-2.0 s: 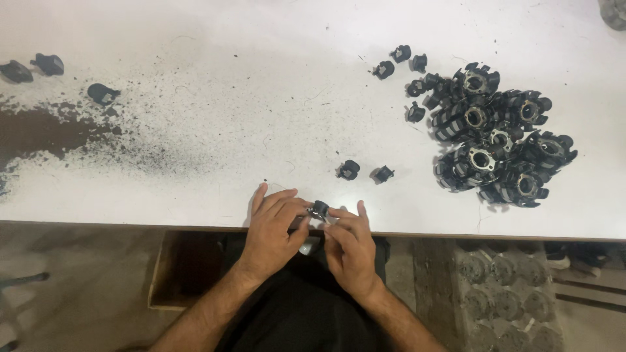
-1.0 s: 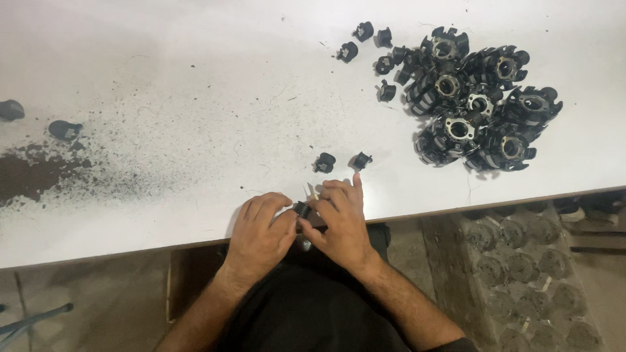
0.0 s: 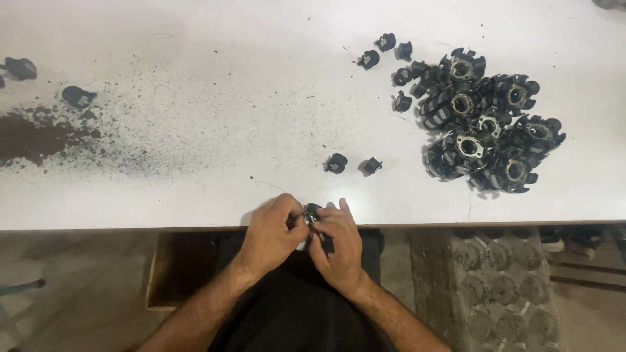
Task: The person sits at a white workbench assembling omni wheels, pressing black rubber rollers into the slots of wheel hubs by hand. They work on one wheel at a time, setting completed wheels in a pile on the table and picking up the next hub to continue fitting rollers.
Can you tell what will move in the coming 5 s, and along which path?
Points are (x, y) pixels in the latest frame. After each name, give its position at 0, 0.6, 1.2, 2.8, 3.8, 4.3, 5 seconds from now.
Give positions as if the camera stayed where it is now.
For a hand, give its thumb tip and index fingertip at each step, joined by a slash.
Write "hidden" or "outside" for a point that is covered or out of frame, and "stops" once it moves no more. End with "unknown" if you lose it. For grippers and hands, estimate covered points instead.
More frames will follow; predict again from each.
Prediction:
small blade with taped handle: (339, 194) (364, 196) (403, 179) hidden (327, 212) (331, 206) (325, 198)
small black roller piece: (311, 212) (332, 187) hidden hidden hidden hidden hidden
small black roller piece: (371, 166) (371, 166) (376, 64) hidden hidden hidden hidden
small black roller piece: outside outside outside hidden (288, 193) (293, 213) (311, 209)
small black roller piece: (77, 97) (77, 97) (77, 97) (313, 179) (316, 174) stops
small black roller piece: (21, 68) (21, 68) (21, 68) (302, 165) (306, 160) stops
left hand: (302, 217)/(297, 218) (316, 213)/(313, 192) (381, 122)/(371, 78) (315, 211)/(326, 186) (282, 212)/(280, 187) (296, 222)/(283, 211) (294, 225)/(293, 216)
right hand: (314, 233)/(317, 224) (365, 202)/(370, 199) (402, 188)/(409, 183) (344, 329)/(339, 326) (340, 228)/(333, 222) (334, 225)/(326, 211) (308, 226)/(318, 207)

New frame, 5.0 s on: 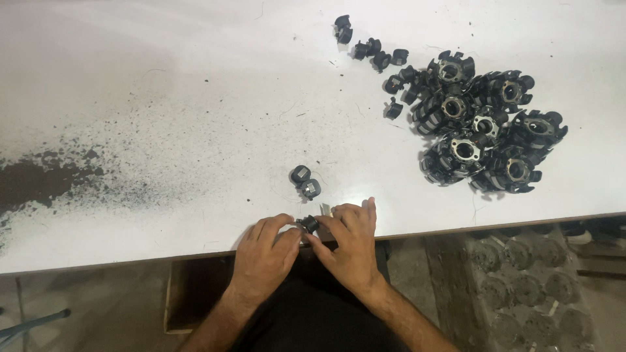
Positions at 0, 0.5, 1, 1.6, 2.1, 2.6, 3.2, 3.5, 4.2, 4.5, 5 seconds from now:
small blade with taped handle: (326, 210) (322, 233) hidden hidden (328, 223) (320, 205) (316, 209) (319, 207) (344, 210) (355, 211) (347, 198)
small black roller piece: (309, 224) (308, 226) (309, 226) (309, 230) (309, 226) (308, 223) (307, 230) (307, 227) (314, 230) (334, 204) (365, 185)
small black roller piece: (310, 189) (310, 189) (310, 189) (310, 189) (310, 189) (310, 189) (310, 189) (310, 189) (310, 189) (310, 189) (327, 210)
left hand: (297, 239)/(295, 230) (300, 241)/(299, 233) (310, 241)/(308, 238) (303, 242)/(301, 235) (301, 243)/(302, 237) (297, 231)/(294, 223) (295, 230)/(292, 223) (294, 233)/(290, 228) (309, 243)/(303, 242) (317, 212)/(304, 201) (319, 217)/(317, 204)
right hand: (311, 239)/(320, 219) (318, 248)/(322, 239) (317, 250)/(318, 243) (318, 254)/(321, 250) (319, 249)/(317, 244) (309, 236)/(315, 214) (310, 242)/(311, 222) (312, 241)/(315, 219) (322, 253)/(322, 245) (354, 222)/(355, 215) (342, 221)/(339, 209)

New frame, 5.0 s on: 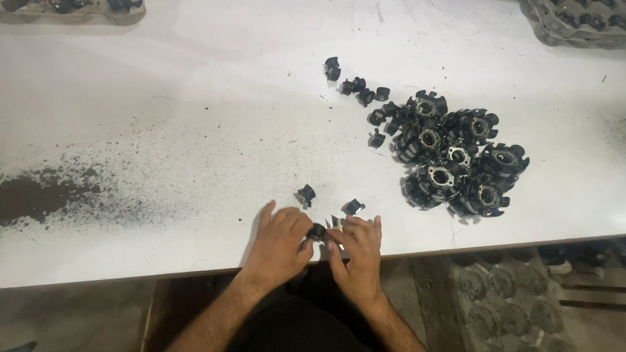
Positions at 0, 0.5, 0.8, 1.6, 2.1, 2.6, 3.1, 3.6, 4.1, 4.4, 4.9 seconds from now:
small blade with taped handle: (335, 222) (319, 240) (323, 233) hidden hidden hidden (319, 230) (309, 233) (306, 234) (311, 268) hidden
small black roller piece: (317, 232) (309, 253) (301, 250) (298, 249) (298, 248) (296, 250) (296, 247) (296, 249) stops
left hand: (309, 240)/(308, 227) (302, 268)/(303, 252) (292, 265)/(291, 256) (293, 261)/(291, 256) (291, 262)/(289, 255) (291, 261)/(291, 254) (283, 246)/(281, 238) (282, 258)/(281, 253) (279, 258)/(274, 256) (284, 258)/(279, 258) (291, 261)/(285, 261)
right hand: (331, 244)/(329, 232) (306, 265)/(316, 250) (308, 265)/(316, 247) (306, 270)/(308, 263) (304, 271)/(308, 266) (304, 271)/(303, 265) (311, 258)/(311, 242) (296, 262)/(303, 243) (297, 267)/(301, 245) (303, 270)/(307, 259) (302, 275)/(302, 267)

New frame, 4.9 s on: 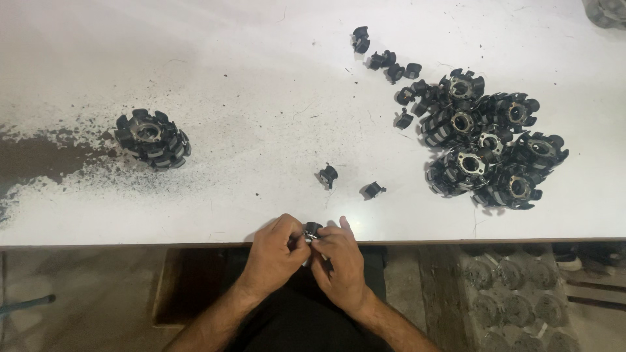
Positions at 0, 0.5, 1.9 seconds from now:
small black roller piece: (312, 231) (374, 194) (377, 193)
small black roller piece: (328, 176) (325, 168) (299, 221)
left hand: (303, 239)/(297, 238) (317, 182)/(331, 168) (294, 243)/(285, 225)
right hand: (314, 253)/(315, 246) (362, 222)/(362, 218) (308, 233)/(314, 221)

